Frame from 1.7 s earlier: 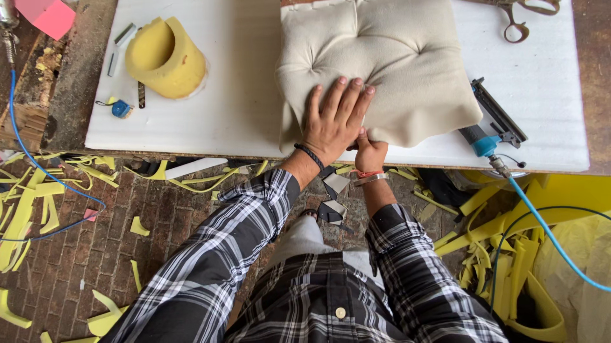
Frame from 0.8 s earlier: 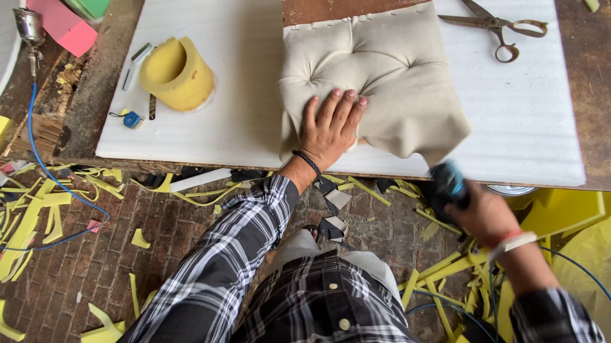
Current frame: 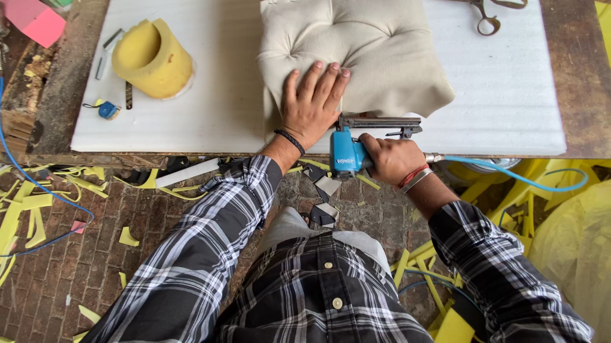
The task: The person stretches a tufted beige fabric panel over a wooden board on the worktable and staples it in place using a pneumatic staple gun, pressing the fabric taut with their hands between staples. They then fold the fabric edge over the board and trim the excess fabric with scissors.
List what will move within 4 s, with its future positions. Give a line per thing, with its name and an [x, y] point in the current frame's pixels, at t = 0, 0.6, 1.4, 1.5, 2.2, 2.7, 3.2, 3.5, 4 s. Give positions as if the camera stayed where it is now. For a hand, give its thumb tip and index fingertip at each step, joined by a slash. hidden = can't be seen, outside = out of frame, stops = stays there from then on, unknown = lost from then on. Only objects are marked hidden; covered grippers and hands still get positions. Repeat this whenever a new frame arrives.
blue pneumatic staple gun: [370, 148] [382, 155] [380, 177] [364, 167] [360, 153] [488, 132] [508, 89] [525, 60] [525, 60]
wooden board with tufted beige fabric: [351, 48] [349, 51] [346, 53] [347, 54] [350, 51] [343, 47] [343, 51] [333, 57] [279, 59]
left hand: [334, 100]/[347, 71] [333, 104]/[346, 74] [334, 115]/[344, 79] [334, 116]/[344, 77] [339, 103]/[350, 67] [386, 84]/[392, 40] [405, 90]/[422, 59] [392, 81]/[405, 50] [295, 65]/[279, 34]
right hand: [369, 168]/[363, 131] [384, 174]/[376, 138] [375, 200]/[365, 162] [357, 192]/[353, 152] [354, 165]/[357, 135] [449, 156]/[475, 120] [456, 100]/[432, 115] [439, 99]/[415, 101] [342, 110]/[329, 118]

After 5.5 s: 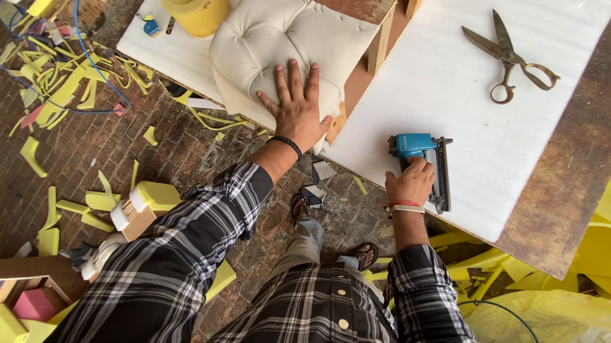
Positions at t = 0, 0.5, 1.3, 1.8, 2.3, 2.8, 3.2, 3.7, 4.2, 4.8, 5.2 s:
blue pneumatic staple gun: [422, 167] [424, 163] [373, 135] [364, 149] [392, 136] [409, 159] stops
wooden board with tufted beige fabric: [291, 52] [290, 47] [290, 51] [288, 50] [291, 47] [295, 49] [302, 50] [317, 60] [317, 64] [308, 57] [293, 55]
left hand: [328, 119]/[313, 66] [329, 118]/[330, 64] [331, 124]/[329, 67] [314, 129]/[329, 65] [309, 124]/[330, 64] [324, 123]/[338, 64] [339, 119]/[356, 72] [343, 107]/[359, 77] [334, 145]/[363, 110] [335, 154]/[358, 124] [330, 147]/[327, 138]
right hand: [386, 169]/[412, 152] [402, 168]/[433, 147] [362, 138]/[365, 134] [355, 151]/[357, 148] [379, 147]/[398, 135] [342, 192]/[339, 207] unknown

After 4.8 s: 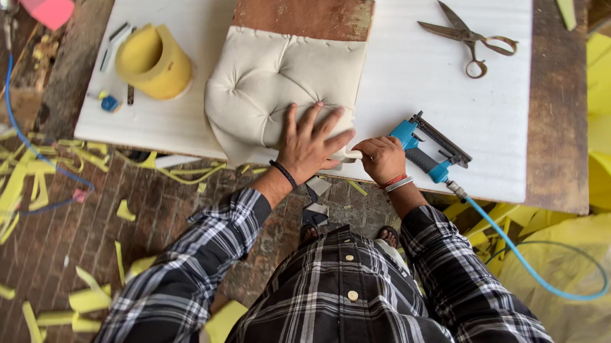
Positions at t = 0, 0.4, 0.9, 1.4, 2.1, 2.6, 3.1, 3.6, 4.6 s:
blue pneumatic staple gun: [428, 150] [428, 150] [428, 150] [421, 140] [373, 169] [369, 167] [386, 130] [416, 139] [416, 139]
wooden board with tufted beige fabric: [284, 84] [270, 85] [270, 85] [269, 83] [271, 83] [271, 83] [273, 83] [272, 83] [264, 78]
left hand: [337, 165]/[353, 131] [331, 160]/[326, 152] [328, 146]/[326, 121] [323, 138]/[325, 110] [320, 139]/[324, 111] [319, 139]/[323, 111] [322, 136]/[324, 109] [329, 133]/[329, 106] [343, 127]/[341, 119]
right hand: [360, 147]/[355, 148] [340, 145]/[338, 142] [330, 141]/[331, 134] [363, 143]/[369, 133] [359, 174]/[348, 170] [355, 169]/[344, 167] [382, 147]/[389, 129] [322, 159]/[336, 154] [353, 129]/[363, 117]

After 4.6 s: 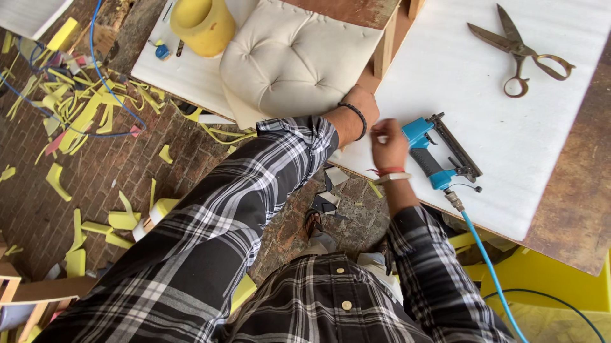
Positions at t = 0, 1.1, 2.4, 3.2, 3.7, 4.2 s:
blue pneumatic staple gun: [437, 152] [358, 173] [350, 176] [357, 165] [412, 140] [395, 150]
wooden board with tufted beige fabric: [296, 57] [302, 60] [299, 62] [298, 64] [290, 60] [272, 44]
left hand: [364, 122]/[365, 114] [363, 118]/[363, 114] [342, 105]/[349, 103] [345, 75]/[365, 64] [316, 111]/[309, 80] [325, 118]/[314, 82]
right hand: [368, 125]/[381, 115] [355, 168]/[349, 161] [344, 173]/[335, 163] [354, 162]/[345, 154] [403, 157]/[421, 135] [368, 128]/[370, 108]

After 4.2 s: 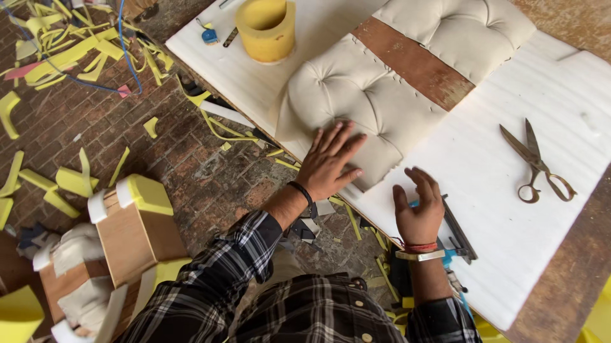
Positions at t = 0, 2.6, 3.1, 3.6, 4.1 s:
wooden board with tufted beige fabric: [368, 103] [368, 103] [374, 114] [370, 122] [364, 123]
left hand: [361, 168]/[362, 133] [377, 147]/[374, 145] [349, 127]/[355, 118] [333, 129]/[343, 116] [328, 138]/[341, 127]

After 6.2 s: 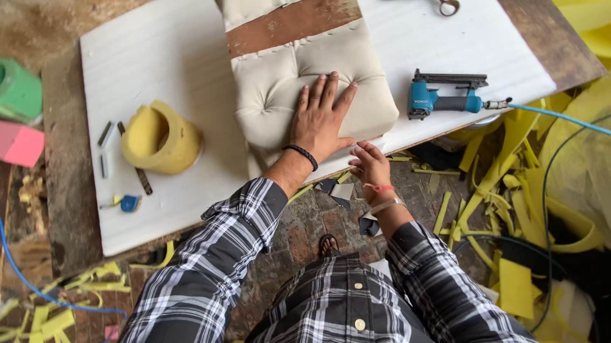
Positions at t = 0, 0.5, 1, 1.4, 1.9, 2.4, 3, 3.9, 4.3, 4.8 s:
blue pneumatic staple gun: [445, 95] [445, 95] [445, 95] [445, 95] [431, 88] [423, 115] [414, 122] [392, 129] [375, 129] [379, 140]
wooden board with tufted beige fabric: [307, 84] [327, 64] [319, 65] [318, 69] [321, 67] [324, 65] [325, 64] [326, 64] [328, 62] [322, 46]
left hand: [351, 141]/[353, 82] [376, 118]/[391, 56] [362, 116]/[374, 56] [354, 101]/[373, 50] [350, 94]/[370, 48] [353, 92]/[373, 46] [358, 88]/[374, 45] [333, 96]/[368, 60] [328, 107]/[363, 62] [320, 94]/[347, 64]
right hand: [359, 146]/[360, 141] [373, 115]/[366, 114] [352, 114]/[357, 114] [349, 116]/[355, 113] [413, 123]/[423, 72] [426, 133]/[410, 107] [415, 138]/[406, 114] [394, 145]/[385, 123] [380, 147]/[370, 125] [376, 158]/[376, 135]

